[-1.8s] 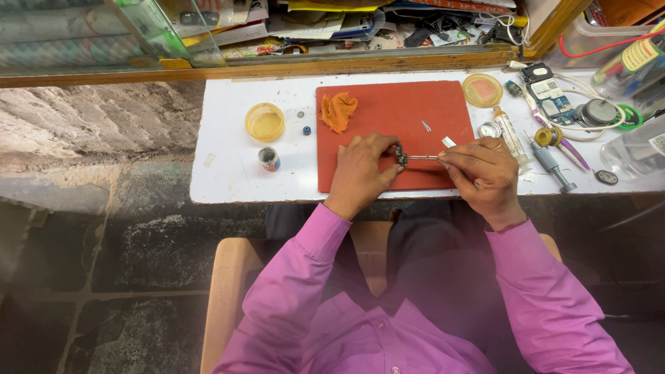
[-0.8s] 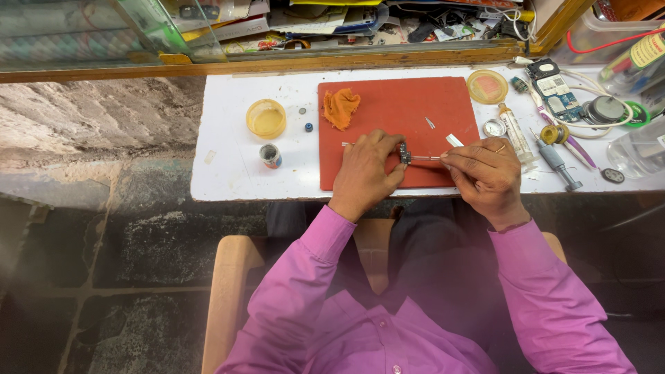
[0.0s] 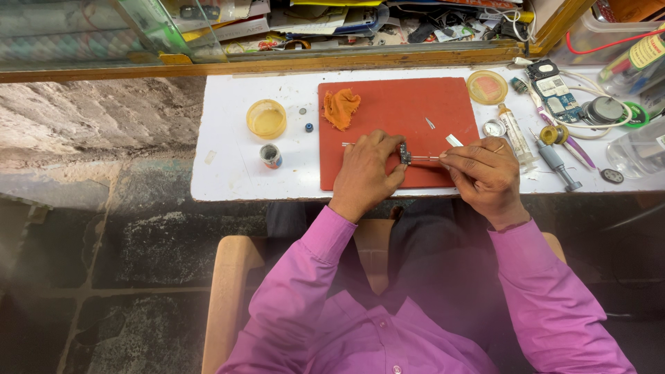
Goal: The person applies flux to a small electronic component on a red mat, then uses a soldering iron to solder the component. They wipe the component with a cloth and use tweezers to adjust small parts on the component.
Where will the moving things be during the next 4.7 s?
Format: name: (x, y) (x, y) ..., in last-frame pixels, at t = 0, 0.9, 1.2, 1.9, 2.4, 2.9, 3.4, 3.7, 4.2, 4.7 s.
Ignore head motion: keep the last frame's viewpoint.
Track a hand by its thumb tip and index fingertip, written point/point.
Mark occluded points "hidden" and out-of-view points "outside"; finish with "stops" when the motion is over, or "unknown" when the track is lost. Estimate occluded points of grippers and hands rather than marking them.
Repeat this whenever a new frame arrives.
metal tweezers: (442, 158) (512, 174) (478, 182) (470, 195) (441, 199) (431, 196) stops
left hand: (402, 169)/(401, 141) (390, 161)/(383, 145) (392, 160)/(391, 150) stops
right hand: (443, 159)/(444, 156) (505, 172)/(512, 167) (472, 180)/(488, 157) (456, 186)/(460, 176) (428, 186)/(432, 178) (419, 181)/(422, 177) stops

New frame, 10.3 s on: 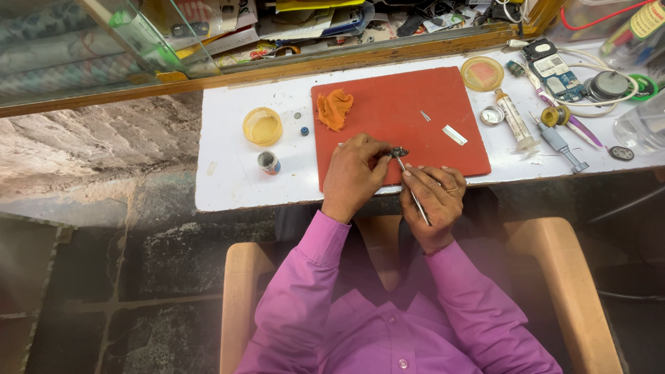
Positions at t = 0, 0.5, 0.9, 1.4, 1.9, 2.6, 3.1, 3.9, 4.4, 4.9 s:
metal tweezers: (414, 191) (422, 190) (422, 188) (420, 188) (420, 188) (420, 187) (420, 187) (427, 189) (430, 191) (426, 188)
right hand: (405, 179)/(405, 172) (412, 177)/(414, 171) (411, 176)/(414, 169) (410, 177)/(412, 168) (409, 177)/(411, 169) (409, 177)/(412, 168) (409, 178)/(412, 169) (416, 177)/(420, 169) (419, 179)/(423, 171) (413, 178)/(417, 169)

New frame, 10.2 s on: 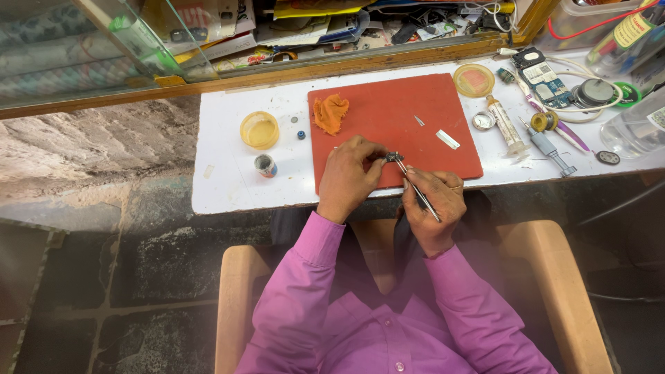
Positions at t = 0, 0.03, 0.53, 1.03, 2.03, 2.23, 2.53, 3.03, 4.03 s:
metal tweezers: (418, 189) (418, 189) (418, 189) (418, 189) (440, 190) (440, 190) (442, 189) (571, 186) (545, 93)
flux syringe: (504, 125) (504, 125) (504, 125) (504, 125) (504, 125) (504, 125) (504, 125) (504, 125) (498, 98)
left hand: (383, 161)/(385, 154) (383, 160)/(385, 154) (383, 160)/(384, 153) (383, 160)/(385, 154) (383, 159)/(384, 153) (383, 159)/(384, 153) (384, 159)/(384, 154) (378, 157)/(379, 147) (363, 152)/(369, 144)
right hand: (406, 180)/(410, 172) (406, 180)/(410, 172) (405, 180)/(409, 172) (405, 180)/(409, 171) (426, 181)/(431, 170) (425, 180)/(430, 171) (429, 180)/(434, 170) (570, 170)/(561, 169) (520, 101)/(524, 91)

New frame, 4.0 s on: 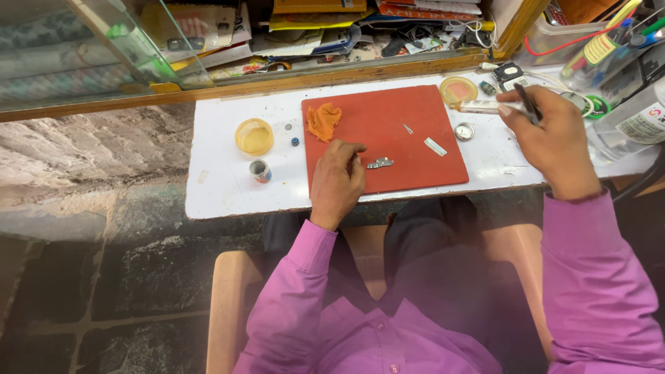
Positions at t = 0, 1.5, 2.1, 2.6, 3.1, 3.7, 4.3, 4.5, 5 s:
metal tweezers: (528, 104) hidden (541, 114) (510, 155) (498, 142) (483, 126) (470, 118) stops
flux syringe: (486, 107) (463, 85) (489, 108) (492, 99) stops
grey precision screwdriver: (529, 157) (529, 157) (529, 157) (517, 147) (508, 138) (509, 143) stops
yellow solder wire spool: (523, 130) (523, 130) (523, 130) (523, 130) (510, 114) stops
left hand: (358, 158)/(364, 150) (356, 159)/(363, 151) (361, 165)/(365, 155) (361, 165)/(365, 156) (361, 166)/(365, 155) (367, 168)/(366, 157) stops
right hand: (505, 111)/(509, 102) (494, 76)/(494, 76) (516, 129)/(518, 112) (507, 160)/(514, 152) (527, 115)/(533, 122) (464, 117)/(465, 110) (452, 118)/(456, 108) stops

